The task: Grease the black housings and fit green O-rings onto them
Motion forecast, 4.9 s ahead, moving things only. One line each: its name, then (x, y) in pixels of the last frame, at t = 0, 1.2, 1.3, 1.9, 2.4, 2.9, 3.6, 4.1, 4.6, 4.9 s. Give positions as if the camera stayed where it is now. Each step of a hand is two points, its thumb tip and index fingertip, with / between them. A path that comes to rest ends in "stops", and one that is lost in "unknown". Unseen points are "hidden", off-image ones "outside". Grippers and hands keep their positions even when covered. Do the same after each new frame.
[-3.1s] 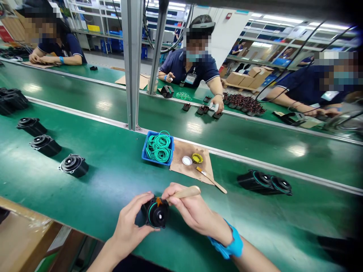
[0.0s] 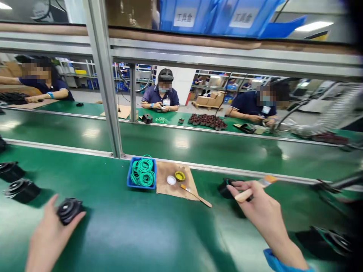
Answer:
wooden-handled brush: (255, 189) (159, 202) (156, 208) (162, 241) (168, 254) (170, 248) (169, 228) (167, 216) (163, 227) (173, 223)
black housing: (234, 192) (252, 208) stops
black housing: (70, 211) (133, 237) (132, 237) (131, 234) (133, 235) (132, 238) (135, 237) (136, 239) (141, 249) (145, 250)
green O-ring: hidden (141, 225) (140, 234) (140, 237) (141, 241) (139, 241) (142, 241) (143, 244) (150, 255) (155, 255)
left hand: (90, 208)/(65, 196) (144, 256)/(130, 219) (142, 257)/(129, 220) (140, 255)/(134, 236) (131, 250)/(136, 249) (137, 252)/(137, 246) (150, 254)/(136, 230) (153, 261)/(137, 232) (158, 266)/(144, 238) (160, 262)/(148, 239)
right hand: (228, 186)/(238, 191) (143, 210)/(157, 208) (142, 219)/(156, 215) (144, 256)/(147, 245) (152, 258)/(152, 265) (157, 250)/(154, 257) (159, 223)/(162, 240) (155, 218)/(159, 234) (149, 232)/(150, 247) (158, 228)/(160, 240)

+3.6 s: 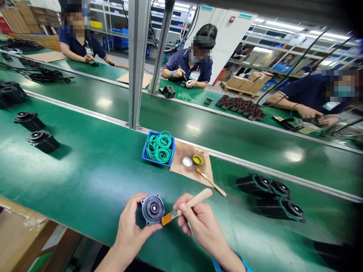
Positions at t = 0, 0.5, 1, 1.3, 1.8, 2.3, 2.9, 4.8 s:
wooden-handled brush: (187, 207) (185, 196) (186, 207) (197, 207) (187, 228) (187, 253) (190, 211) hidden
black housing: (153, 209) (154, 212) (160, 223) (163, 224) (164, 220) (160, 213) (165, 218) hidden
black housing: hidden (23, 138) (23, 138) (23, 138) (23, 138) (23, 138) hidden (3, 140)
green O-ring: (153, 209) (155, 212) (161, 223) (166, 224) (167, 218) (163, 210) (162, 212) hidden
left hand: (160, 221)/(148, 199) (164, 228)/(150, 201) (168, 234)/(157, 208) (169, 230)/(161, 210) (168, 223)/(162, 207) (163, 219)/(158, 200) (163, 223)/(149, 200) (55, 146)/(47, 136)
right hand: (178, 201)/(175, 214) (172, 195)/(173, 209) (171, 209)/(166, 220) (180, 208)/(178, 217) (171, 229)/(170, 230) (173, 248)/(172, 247) (166, 230)/(177, 206) unknown

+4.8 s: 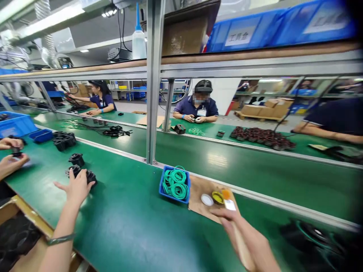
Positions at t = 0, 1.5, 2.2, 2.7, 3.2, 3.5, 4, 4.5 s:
wooden-handled brush: hidden (188, 217) (193, 254) (191, 267) (206, 224) (198, 230) (197, 224) (201, 233)
black housing: (86, 178) (164, 228) (165, 223) (164, 225) (165, 224) (166, 225) (167, 227) (172, 238)
green O-ring: hidden (169, 232) (168, 232) (167, 232) (169, 234) (168, 235) (170, 237) (176, 251)
left hand: (94, 178)/(90, 170) (166, 247)/(160, 217) (163, 243)/(163, 236) (158, 242)/(166, 251) (171, 248)/(160, 220) (173, 249)/(162, 225) (174, 251)/(164, 225) (177, 262)/(171, 233)

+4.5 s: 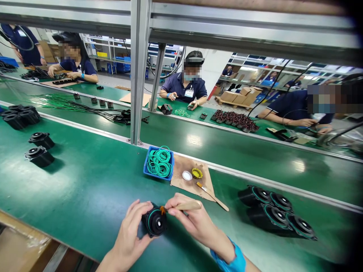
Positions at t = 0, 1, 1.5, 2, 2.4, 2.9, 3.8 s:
wooden-handled brush: (181, 207) (179, 214) (179, 245) (183, 208) (180, 211) (178, 242) (191, 218)
black housing: (154, 221) (159, 221) (159, 218) (161, 221) (160, 220) (154, 213) (160, 229)
green O-ring: (156, 222) (164, 223) (164, 217) (166, 222) (165, 220) (157, 212) (161, 228)
left hand: (157, 230)/(153, 209) (158, 226)/(159, 212) (159, 225)/(157, 208) (159, 225)/(160, 210) (157, 224)/(159, 210) (154, 222)/(152, 203) (149, 237)/(152, 201)
right hand: (170, 208)/(166, 215) (167, 214)/(166, 221) (171, 241)/(168, 248) (174, 205)/(171, 216) (171, 208)/(167, 219) (171, 237)/(166, 241) (180, 233)/(181, 226)

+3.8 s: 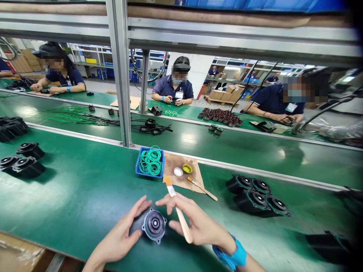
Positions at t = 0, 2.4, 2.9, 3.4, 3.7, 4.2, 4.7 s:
wooden-handled brush: (178, 209) hidden hidden (196, 181) (166, 166) (161, 162) (181, 201)
black housing: (153, 225) hidden hidden (227, 179) stops
black housing: (29, 167) (20, 170) (20, 170) (58, 183) (102, 206) (114, 208) (154, 219)
black housing: (31, 151) hidden (34, 159) (65, 165) (102, 180) (109, 181) (109, 181)
black housing: (8, 164) hidden (17, 174) (52, 186) (68, 189) (98, 195) (98, 200)
left hand: (143, 234)/(144, 199) (35, 150)/(29, 146) (43, 149)/(36, 147) (69, 160)/(67, 159) (109, 175)/(103, 169) (102, 217)/(124, 195) (160, 237)/(151, 199)

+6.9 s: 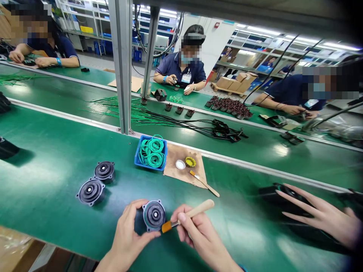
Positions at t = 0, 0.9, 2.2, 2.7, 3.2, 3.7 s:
wooden-handled brush: (188, 215) (185, 204) (195, 240) (187, 238) (188, 240) (189, 221)
black housing: (154, 215) (158, 224) (163, 225) (163, 224) (160, 220) (164, 228)
green O-ring: (154, 215) (160, 224) (168, 224) (168, 224) (165, 219) (168, 229)
left hand: (159, 229)/(148, 205) (163, 235)/(154, 212) (166, 228)/(160, 215) (165, 229)/(161, 216) (163, 228)/(157, 212) (164, 233)/(161, 219)
right hand: (177, 209)/(171, 223) (171, 206)/(173, 218) (185, 236)/(184, 251) (178, 235)/(176, 249) (184, 238)/(180, 249) (183, 219)/(183, 240)

